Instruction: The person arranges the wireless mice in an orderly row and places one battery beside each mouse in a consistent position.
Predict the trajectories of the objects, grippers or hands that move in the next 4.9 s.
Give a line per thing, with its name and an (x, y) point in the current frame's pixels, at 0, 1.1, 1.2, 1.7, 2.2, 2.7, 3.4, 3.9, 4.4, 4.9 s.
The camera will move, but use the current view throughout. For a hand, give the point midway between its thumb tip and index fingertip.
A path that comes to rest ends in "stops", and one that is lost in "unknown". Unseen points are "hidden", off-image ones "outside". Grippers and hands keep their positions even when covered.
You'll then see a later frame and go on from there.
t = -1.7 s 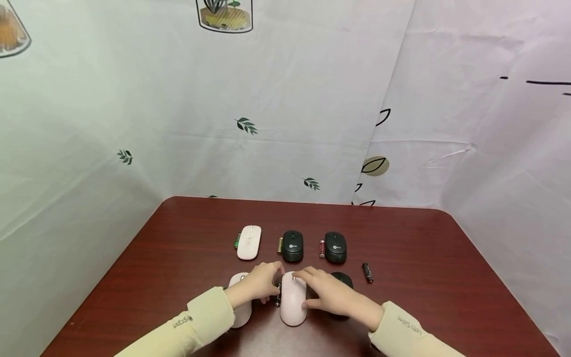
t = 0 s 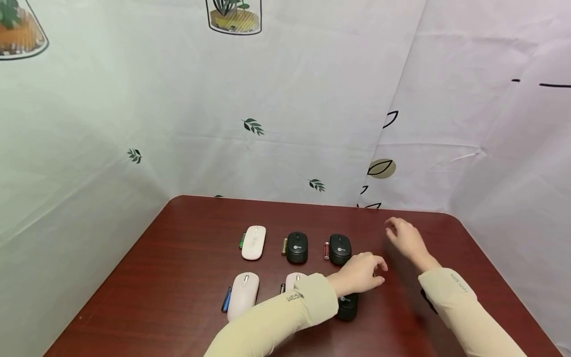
right hand: (386, 230) (418, 235) (417, 235) (413, 239) (402, 233) (381, 236) (339, 278) (335, 297) stops

